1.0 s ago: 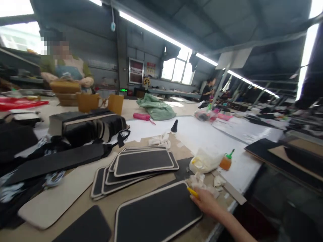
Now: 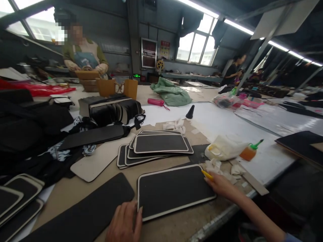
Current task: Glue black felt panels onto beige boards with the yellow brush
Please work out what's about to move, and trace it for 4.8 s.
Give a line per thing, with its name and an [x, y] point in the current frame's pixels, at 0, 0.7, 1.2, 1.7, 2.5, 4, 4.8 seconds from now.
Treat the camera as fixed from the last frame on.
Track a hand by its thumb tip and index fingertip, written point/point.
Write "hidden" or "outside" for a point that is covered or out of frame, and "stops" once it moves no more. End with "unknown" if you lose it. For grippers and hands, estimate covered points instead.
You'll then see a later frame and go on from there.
yellow glue brush: [207, 175] [211, 174] [208, 174] [207, 174] [214, 166] [154, 174] [148, 172]
left hand: [141, 211]/[141, 203] [175, 221]/[173, 192] [169, 214]/[170, 189] [167, 214]/[171, 190] [171, 217]/[172, 192] [160, 199]/[157, 209] [151, 185]/[156, 181]
right hand: [206, 177]/[206, 178] [205, 177]/[207, 180] [206, 176]/[206, 180] [206, 177]/[206, 179] [207, 170]/[211, 174] [149, 188]/[147, 178] [168, 194]/[169, 173]

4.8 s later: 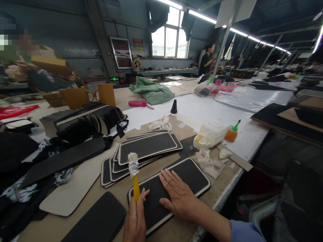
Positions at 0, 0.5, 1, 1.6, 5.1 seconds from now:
yellow glue brush: [136, 184] [136, 181] [119, 200] [121, 194] [94, 148]
beige board faced with black felt: [168, 194] [168, 194] [168, 194] [169, 194] [151, 142]
left hand: [141, 198]/[147, 190] [141, 197]/[147, 190] [125, 219]/[130, 209] [124, 214]/[132, 207] [96, 161]/[105, 166]
right hand: [161, 201]/[160, 177] [189, 175]/[189, 161] [198, 171]/[197, 169] [198, 170]/[198, 169] [164, 144]/[167, 152]

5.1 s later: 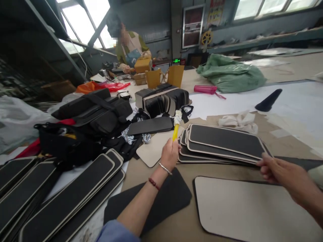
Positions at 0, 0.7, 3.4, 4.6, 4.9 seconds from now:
yellow glue brush: [176, 129] [159, 208] outside hidden hidden
left hand: [177, 141]/[182, 148] outside/[118, 226] unknown
right hand: [256, 154]/[255, 165] [150, 213]/[148, 199] outside unknown

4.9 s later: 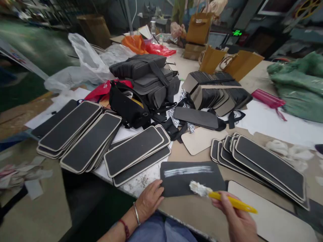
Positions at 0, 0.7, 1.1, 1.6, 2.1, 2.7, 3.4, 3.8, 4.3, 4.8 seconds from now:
yellow glue brush: hidden [185, 193] [232, 192] [233, 175] [252, 196] [237, 187] [197, 178] [194, 189] [198, 206] [239, 196]
left hand: [161, 194]/[164, 189] [157, 195]/[163, 192] [154, 196]/[164, 191] [157, 193]/[165, 190] [157, 195]/[164, 191] [156, 194]/[164, 190] [157, 196]/[162, 193] [154, 197]/[163, 191] [154, 195]/[162, 191] [152, 192]/[163, 191]

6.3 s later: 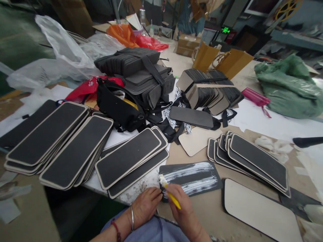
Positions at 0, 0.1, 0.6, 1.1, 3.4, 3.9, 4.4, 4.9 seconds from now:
yellow glue brush: [170, 192] [180, 182] [226, 185] [217, 191] hidden hidden [197, 181] [197, 181]
black felt panel: [191, 179] [191, 179] [191, 179] [191, 179] hidden hidden [261, 225] [264, 216]
left hand: [157, 202]/[165, 197] [155, 202]/[164, 197] [156, 200]/[164, 198] [160, 188]/[160, 182] unknown
right hand: [174, 195]/[167, 187] [178, 188]/[173, 182] [222, 185]/[222, 182] [216, 195]/[214, 187] unknown

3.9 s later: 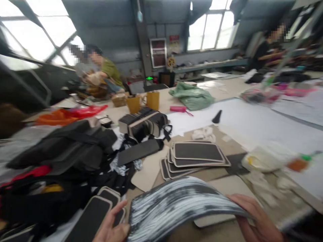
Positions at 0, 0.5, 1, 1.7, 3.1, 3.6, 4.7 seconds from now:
black felt panel: hidden [228, 216] [225, 202] stops

